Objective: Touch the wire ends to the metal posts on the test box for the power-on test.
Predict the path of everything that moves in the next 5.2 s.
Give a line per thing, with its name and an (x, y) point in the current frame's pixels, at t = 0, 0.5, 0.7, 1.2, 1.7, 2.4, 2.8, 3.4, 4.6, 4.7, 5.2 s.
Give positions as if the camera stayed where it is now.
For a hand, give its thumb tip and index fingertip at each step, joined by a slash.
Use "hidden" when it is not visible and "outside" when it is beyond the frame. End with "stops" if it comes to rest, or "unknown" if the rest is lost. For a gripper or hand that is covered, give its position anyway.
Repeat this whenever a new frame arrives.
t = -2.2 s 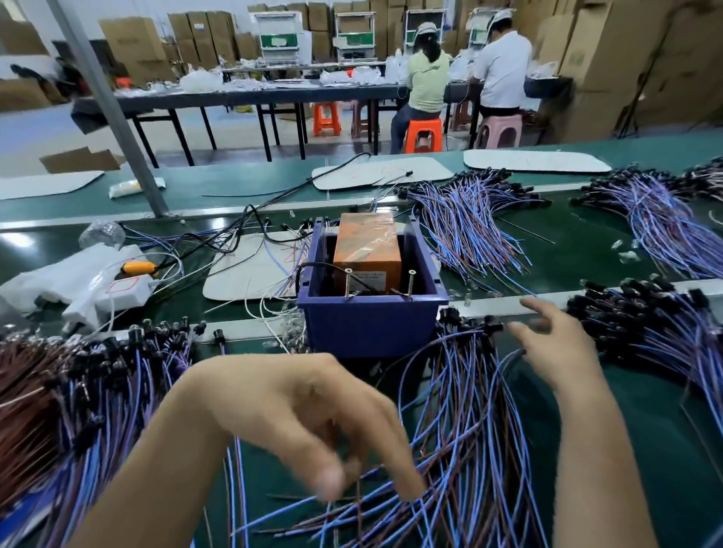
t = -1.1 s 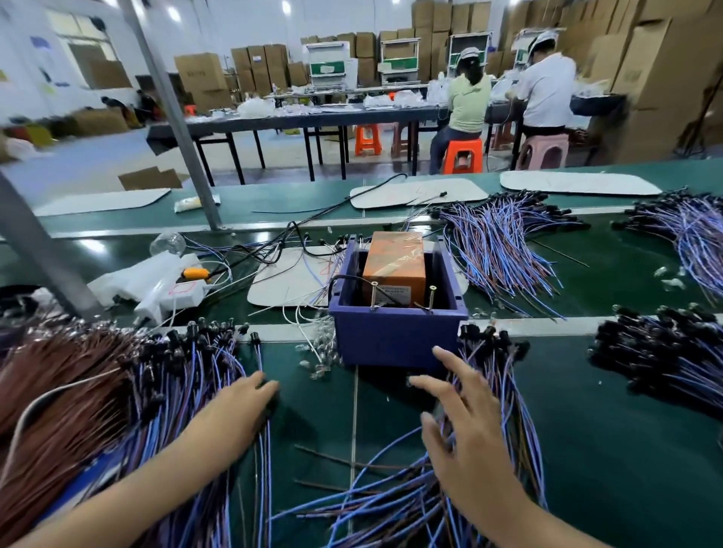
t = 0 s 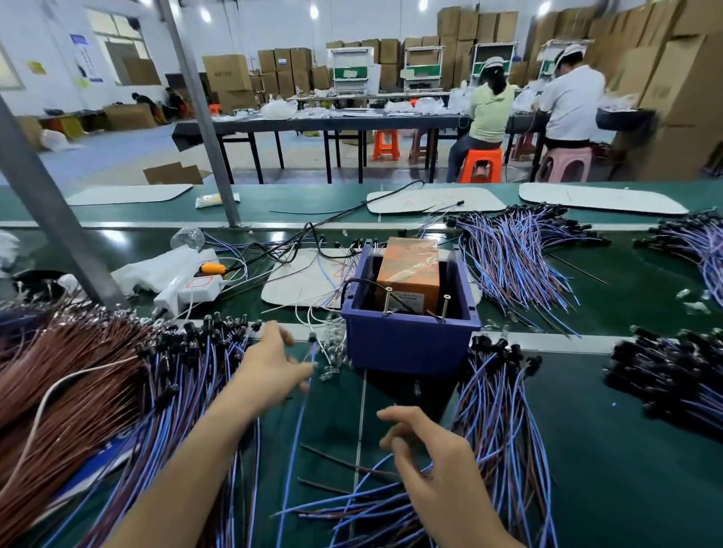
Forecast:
blue and brown wire pair with black lamp socket: (296, 435) (362, 374) (363, 380) (395, 381) (437, 363) (437, 386) (435, 379) (448, 399) (426, 414) stops
left hand: (303, 366)/(294, 345) (368, 371)/(374, 354) (329, 366)/(355, 333) (391, 385)/(405, 397) (413, 369)/(430, 337) (433, 324)/(448, 314) (410, 298)/(419, 296) (404, 316)/(424, 331) (390, 329)/(409, 345) (390, 329)/(409, 344) (385, 326)/(403, 340)
right hand: (390, 439)/(365, 412) (352, 411)/(337, 396) (403, 385)/(381, 366) (421, 359)/(384, 340) (454, 311)/(425, 354) (431, 339)/(426, 326) (427, 332)/(420, 338) (467, 334)/(467, 330) (443, 337)/(438, 341) stops

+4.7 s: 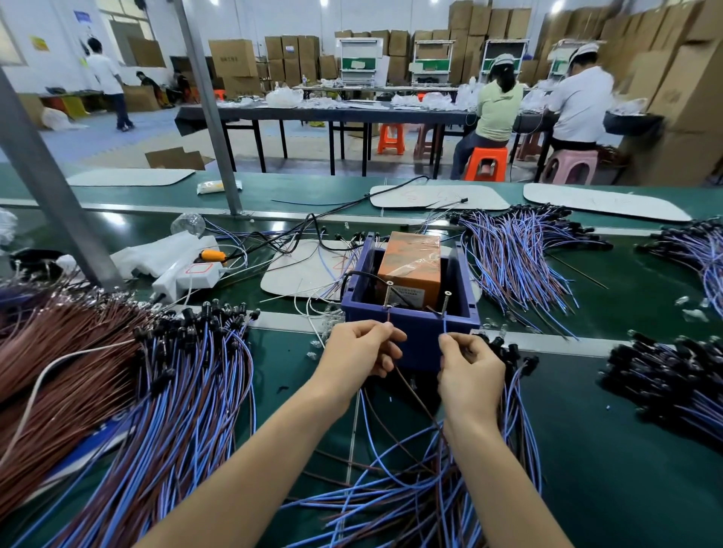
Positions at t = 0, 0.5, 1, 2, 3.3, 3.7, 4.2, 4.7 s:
blue and brown wire pair with black lamp socket: hidden hidden hidden hidden hidden (237, 416) (189, 389) (417, 350)
left hand: (389, 323)/(407, 339) (384, 320)/(401, 335) (386, 315)/(403, 329) (382, 318)/(400, 331) (256, 381)/(263, 392) (260, 350)/(260, 352) (163, 290)/(181, 283) (352, 374)/(364, 376)
right hand: (441, 334)/(436, 337) (441, 333)/(436, 338) (444, 333)/(438, 339) (442, 335)/(436, 339) (509, 401)/(473, 368) (483, 390)/(464, 379) (436, 390)/(417, 387) (411, 366)/(393, 338)

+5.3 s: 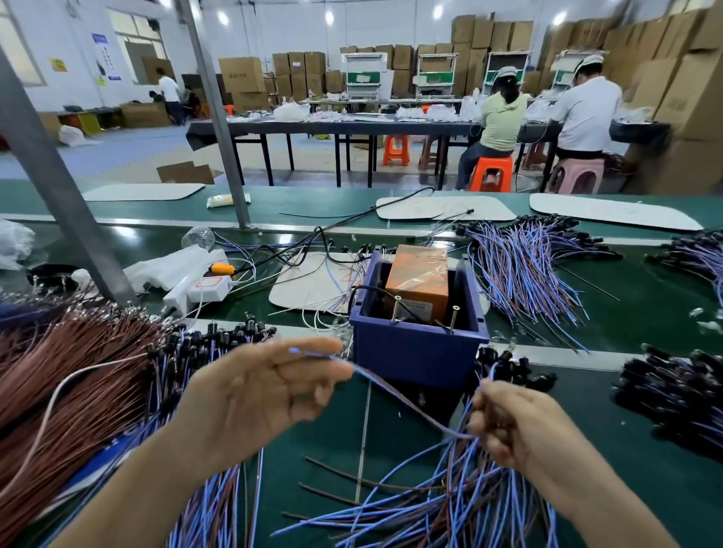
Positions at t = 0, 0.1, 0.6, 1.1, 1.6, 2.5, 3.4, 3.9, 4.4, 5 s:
blue and brown wire pair with black lamp socket: (424, 415) (415, 424) (432, 423) (431, 434) (428, 436) (427, 442) (427, 444) (427, 445) (414, 472) (426, 457)
left hand: (301, 346)/(359, 353) (313, 336)/(366, 338) (425, 345)/(439, 332) (392, 327)/(406, 333) (388, 335)/(403, 333) (391, 335)/(404, 342) (390, 338)/(401, 345) (389, 338)/(400, 345) (407, 423)/(415, 434) (356, 527)/(388, 505)
right hand: (477, 386)/(472, 413) (453, 406)/(459, 452) (423, 357)/(418, 366) (464, 346)/(456, 352) (446, 347)/(439, 354) (443, 349)/(437, 355) (444, 349)/(439, 355) (443, 350)/(437, 355) (407, 442)/(398, 456) (465, 433)/(451, 433)

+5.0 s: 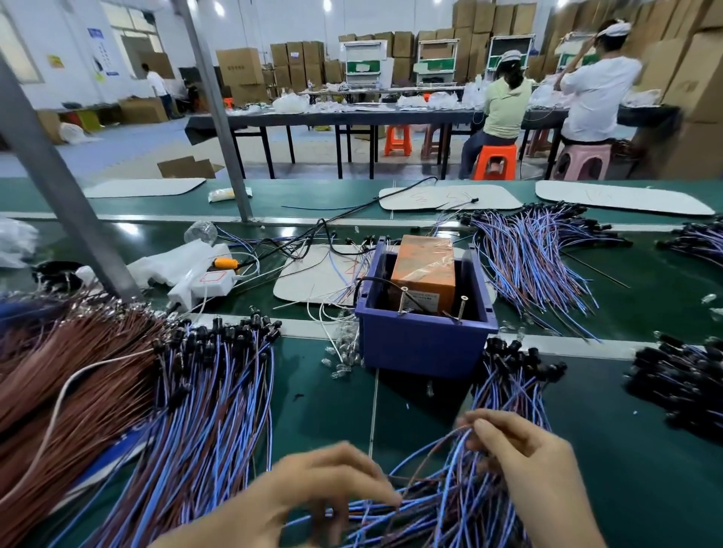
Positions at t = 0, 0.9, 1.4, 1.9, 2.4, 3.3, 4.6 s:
blue and brown wire pair with black lamp socket: hidden hidden (261, 403) (331, 393) (458, 375) (441, 424) (430, 448)
left hand: (367, 522)/(399, 499) (268, 328)/(264, 314) (282, 333)/(276, 323) unknown
right hand: (474, 425)/(461, 425) (454, 429)/(444, 435) (445, 431)/(432, 444) unknown

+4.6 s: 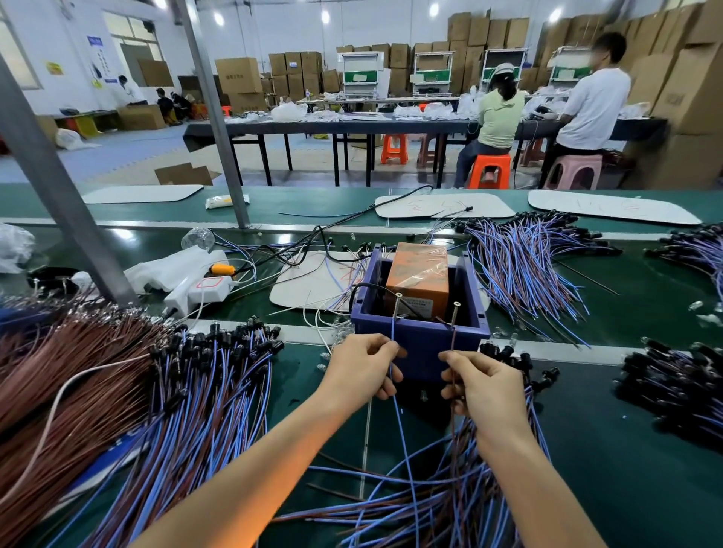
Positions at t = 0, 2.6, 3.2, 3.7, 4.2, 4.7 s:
blue and brown wire pair with black lamp socket: hidden hidden (257, 423) (306, 364) (444, 421) (474, 379)
blue and brown wire pair with black lamp socket: hidden hidden hidden (272, 403) (319, 400) (319, 400)
left hand: (391, 343)/(407, 356) (290, 402)/(298, 386) (262, 356)/(266, 339) (347, 337)/(361, 314) unknown
right hand: (443, 357)/(435, 358) (510, 378)/(508, 395) (481, 374)/(476, 392) (416, 356)/(386, 373) (430, 333)/(418, 337) (484, 319)/(441, 323)

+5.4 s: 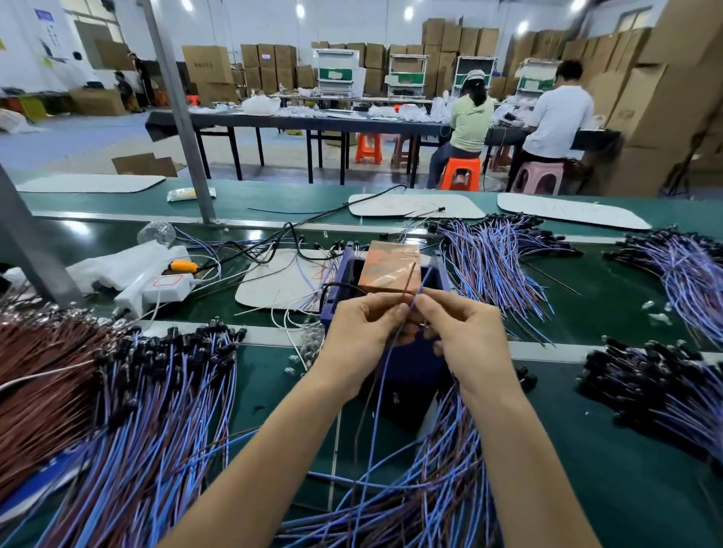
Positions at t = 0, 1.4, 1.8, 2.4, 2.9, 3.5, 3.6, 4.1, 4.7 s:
blue and brown wire pair with black lamp socket: (375, 407) hidden (493, 373) (442, 400) (400, 433) (396, 435) (396, 435) (409, 436) hidden
blue and brown wire pair with black lamp socket: (209, 450) (209, 450) (209, 450) (209, 450) (209, 450) (209, 450) (209, 450) (209, 450) (231, 421)

